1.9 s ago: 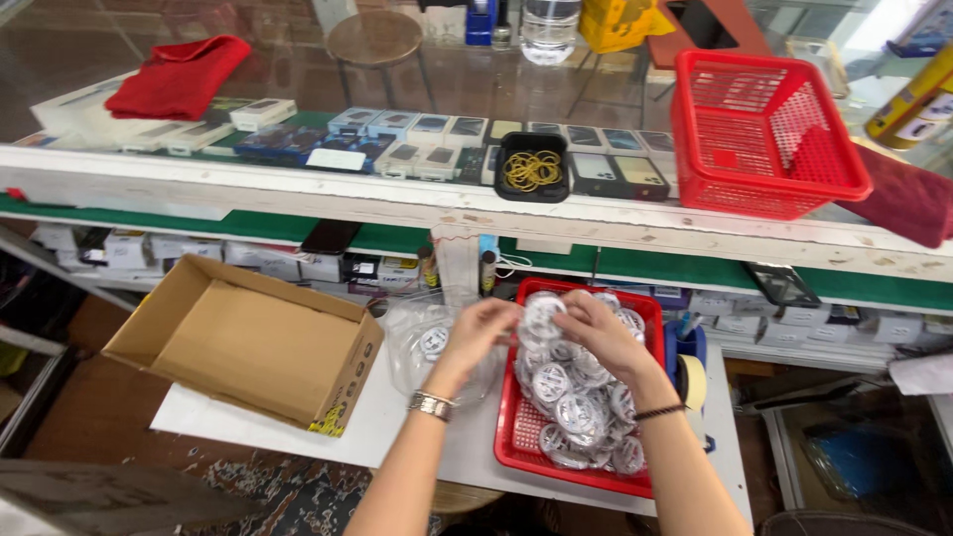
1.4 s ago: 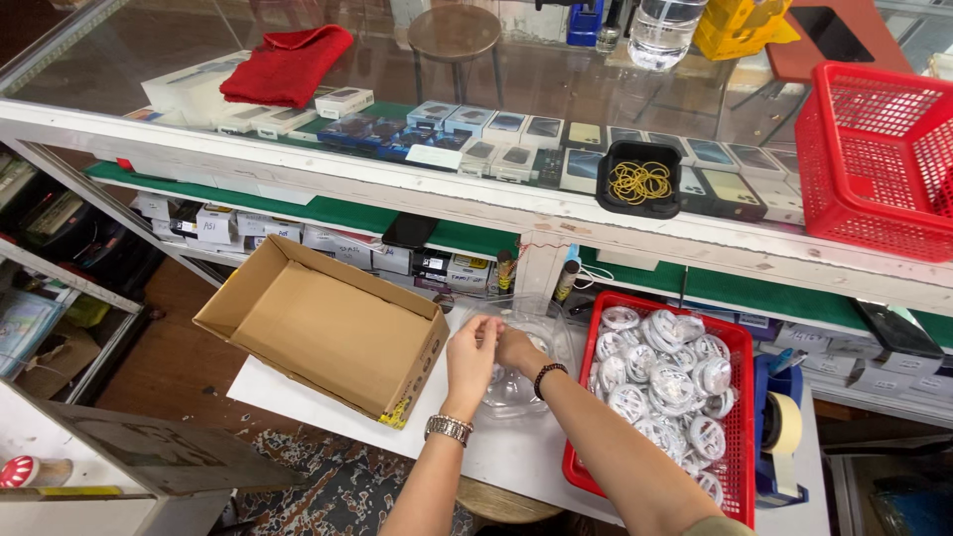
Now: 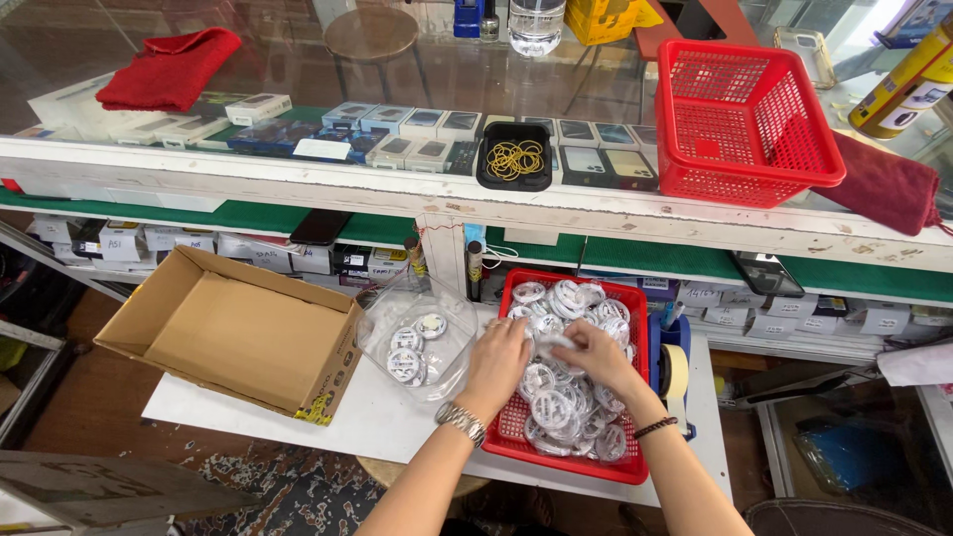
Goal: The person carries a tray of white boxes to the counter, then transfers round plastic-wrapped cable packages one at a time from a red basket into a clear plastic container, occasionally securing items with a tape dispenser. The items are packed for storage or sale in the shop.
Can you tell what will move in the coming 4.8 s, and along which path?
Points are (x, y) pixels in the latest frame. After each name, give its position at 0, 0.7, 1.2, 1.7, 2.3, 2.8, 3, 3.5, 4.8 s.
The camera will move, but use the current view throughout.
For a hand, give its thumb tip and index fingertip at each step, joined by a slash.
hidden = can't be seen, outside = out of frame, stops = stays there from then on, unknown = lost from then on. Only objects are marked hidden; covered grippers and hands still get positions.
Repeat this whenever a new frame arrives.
round wrapped white cable: (552, 344) (440, 319) hidden hidden hidden hidden hidden hidden hidden
round wrapped white cable: hidden hidden hidden hidden (576, 354) (499, 301) (451, 318) hidden hidden
left hand: (524, 342)/(516, 316) (417, 296)/(419, 297) (412, 314)/(412, 301) (460, 312)/(469, 310) (543, 374)/(535, 365) (491, 302)/(487, 283) (449, 311)/(441, 295) (462, 346)/(459, 336) (529, 348)/(528, 334)
right hand: (555, 353)/(561, 347) (445, 322)/(437, 303) (450, 368)/(445, 358) (518, 286)/(511, 285) (572, 348)/(587, 333) (509, 297)/(509, 283) (509, 286)/(505, 280) (523, 343)/(528, 340) (537, 370)/(544, 339)

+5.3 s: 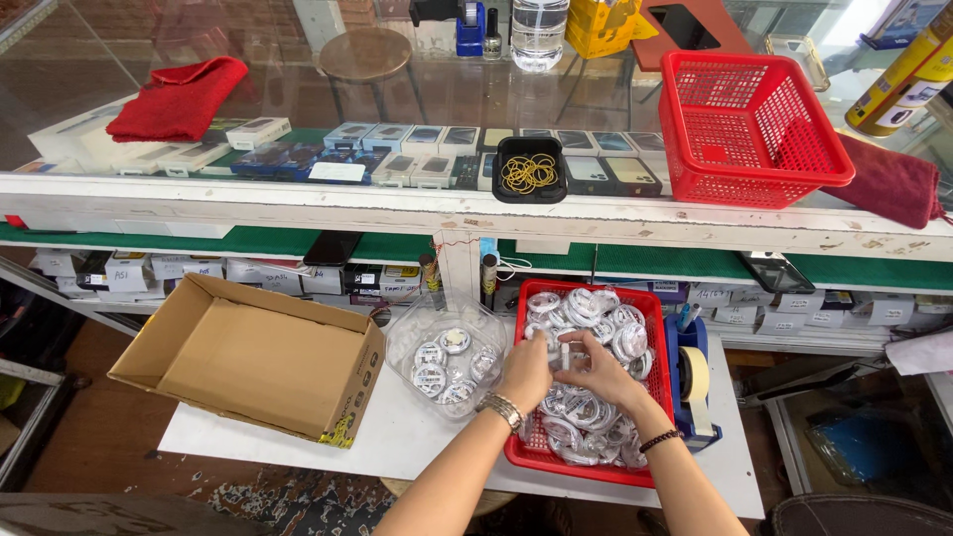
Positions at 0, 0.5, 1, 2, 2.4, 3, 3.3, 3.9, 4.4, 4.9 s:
round wrapped white cable: (563, 354) (463, 323) (464, 350) hidden hidden hidden hidden hidden hidden hidden
round wrapped white cable: hidden hidden hidden (556, 374) (598, 336) (496, 286) (472, 342) hidden hidden hidden
left hand: (544, 363)/(541, 345) (465, 320)/(458, 302) (453, 347)/(456, 342) (532, 340)/(529, 337) (554, 342)/(551, 325) (493, 296)/(493, 287) (473, 343)/(460, 335) (479, 321)/(458, 321) (575, 338)/(562, 333) (556, 329)/(559, 330)
right hand: (556, 375)/(560, 339) (478, 324)/(484, 267) (533, 333)/(536, 314) (561, 379)/(566, 367) (608, 340)/(595, 333) (531, 300)/(533, 280) (532, 340)/(524, 336) (581, 343)/(582, 338) (573, 334)/(582, 314) (588, 333)/(589, 320)

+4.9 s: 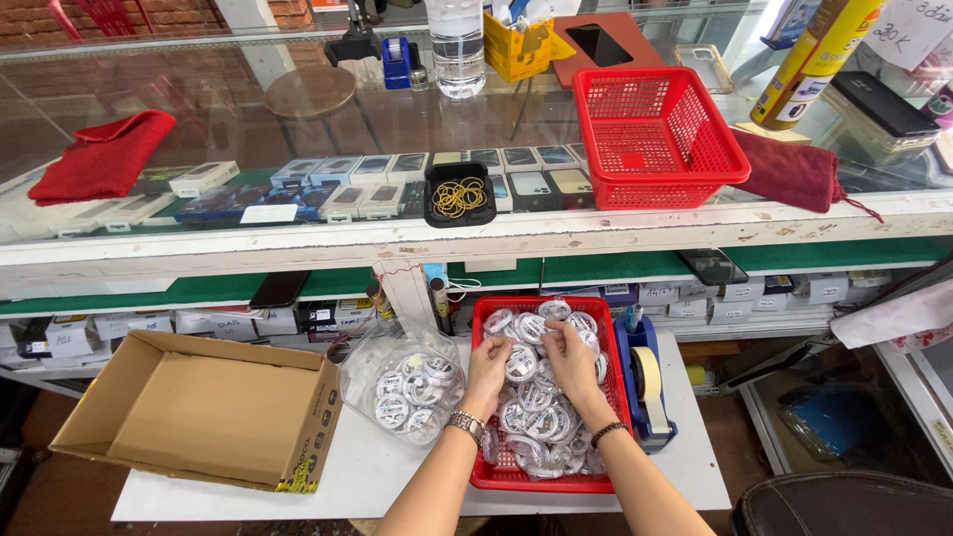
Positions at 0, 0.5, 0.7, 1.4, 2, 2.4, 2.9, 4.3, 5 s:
round wrapped white cable: (548, 333) (535, 343) (515, 351) (419, 345) hidden hidden hidden hidden hidden
round wrapped white cable: hidden hidden hidden hidden hidden (552, 373) (580, 374) hidden hidden
left hand: (512, 339)/(516, 340) (497, 341)/(503, 341) (498, 329)/(501, 330) (418, 339)/(408, 336) (420, 349)/(422, 354) (435, 343)/(425, 339) (533, 400)/(519, 387) (418, 347)/(419, 351) (519, 407)/(514, 400)
right hand: (543, 340)/(544, 326) (549, 335)/(541, 336) (524, 349)/(519, 336) (487, 347)/(484, 338) (522, 377)/(519, 371) (547, 368)/(562, 360) (573, 378)/(586, 363) (524, 379)/(530, 370) (550, 381)/(552, 367)

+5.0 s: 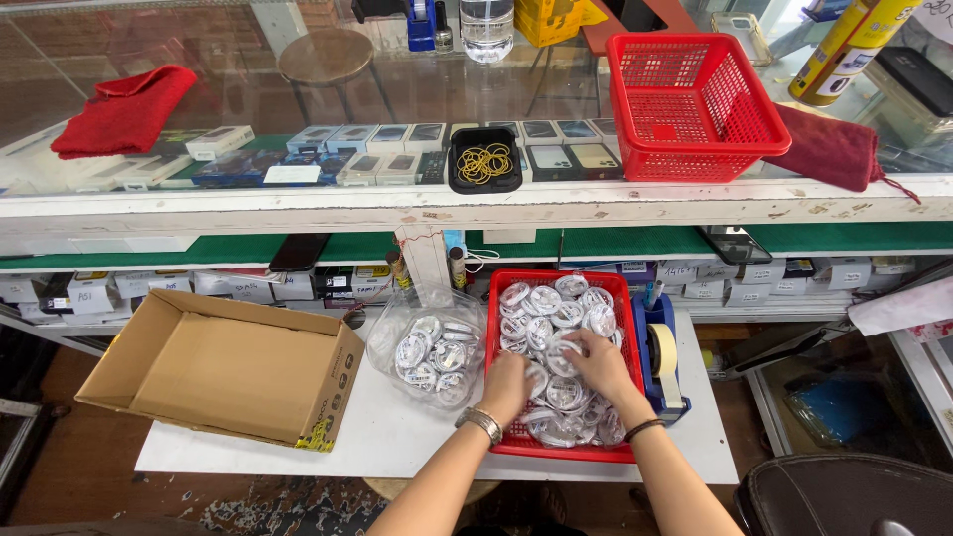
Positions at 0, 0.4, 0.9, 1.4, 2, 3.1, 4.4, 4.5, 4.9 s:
round wrapped white cable: (563, 354) (517, 309) (454, 357) hidden hidden hidden hidden hidden hidden
round wrapped white cable: hidden hidden hidden (595, 308) (536, 310) hidden hidden hidden hidden
left hand: (532, 378)/(528, 372) (517, 322)/(513, 314) (464, 365)/(450, 342) (487, 296)/(479, 296) (539, 315)/(529, 294) (474, 320)/(451, 305) (481, 312)/(489, 310) (477, 307)/(484, 306) (471, 302)/(476, 299)
right hand: (564, 354)/(566, 340) (529, 307)/(530, 276) (530, 325)/(522, 318) (590, 332)/(605, 297) (555, 318)/(548, 302) (564, 351)/(583, 336) (499, 330)/(494, 310) (498, 329)/(495, 310) (495, 331)/(497, 320)

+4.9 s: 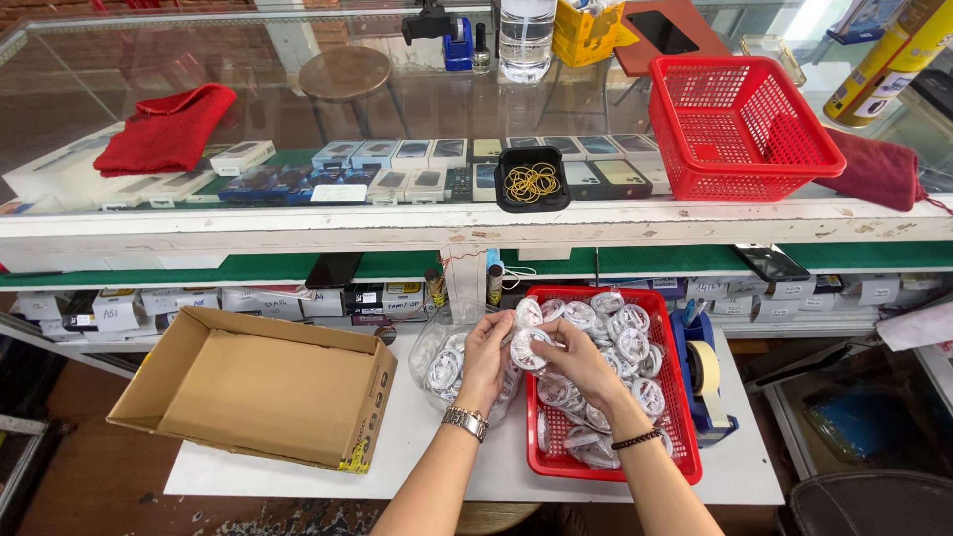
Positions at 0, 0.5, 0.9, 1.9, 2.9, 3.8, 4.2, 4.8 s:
round wrapped white cable: (530, 348) (528, 351) (531, 357) (540, 361) (506, 346) (507, 358) (487, 336) hidden
round wrapped white cable: (527, 313) (519, 313) (510, 315) hidden (455, 336) hidden hidden hidden
left hand: (506, 317)/(510, 314) (494, 329)/(507, 310) (506, 327)/(514, 302) (535, 362)/(527, 354) (461, 319)/(467, 305) (500, 350)/(506, 330) (469, 318)/(483, 317) (466, 383)/(472, 378)
right hand: (534, 346)/(534, 335) (535, 347)/(521, 329) (537, 356)/(524, 334) (550, 331)/(551, 330) (508, 335)/(515, 317) (501, 330)/(503, 320) (486, 351)/(486, 329) (478, 355)/(474, 345)

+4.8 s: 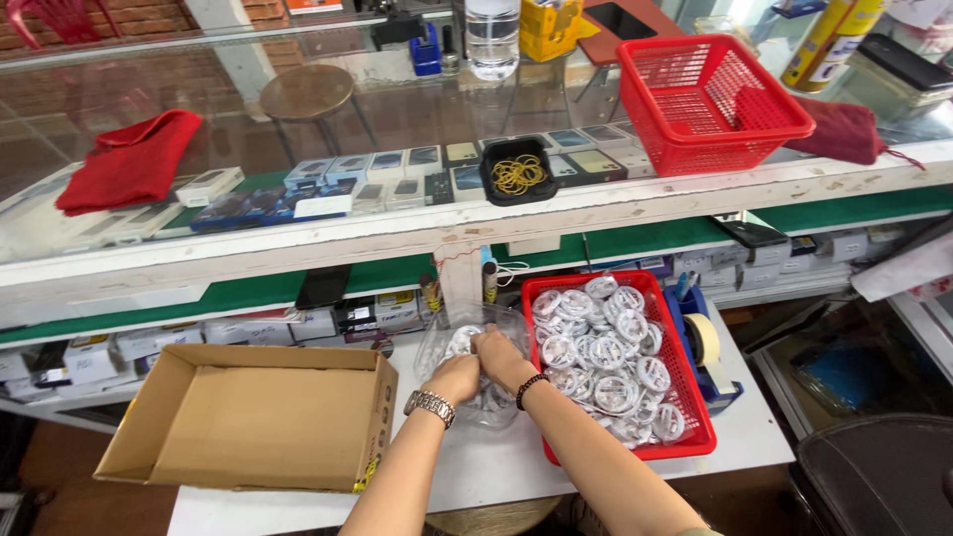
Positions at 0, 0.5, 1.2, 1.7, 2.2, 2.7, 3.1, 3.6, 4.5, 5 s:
round wrapped white cable: hidden hidden hidden hidden (620, 348) (642, 353) (525, 332) (474, 371) hidden hidden
left hand: (467, 381)/(472, 376) (509, 341)/(506, 341) (445, 333)/(451, 330) (489, 323)/(492, 320) (598, 391)/(601, 375) (607, 388)/(601, 373) (494, 320)/(496, 316) (457, 342)/(456, 340) (497, 352)/(486, 353) (551, 445)/(557, 428)
right hand: (476, 352)/(471, 342) (560, 360)/(563, 340) (454, 362)/(445, 343) (545, 315)/(542, 314) (619, 348)/(627, 337) (645, 350)/(644, 349) (532, 329)/(532, 319) (472, 383)/(467, 368) (624, 343)/(629, 338) (647, 373)/(644, 364)

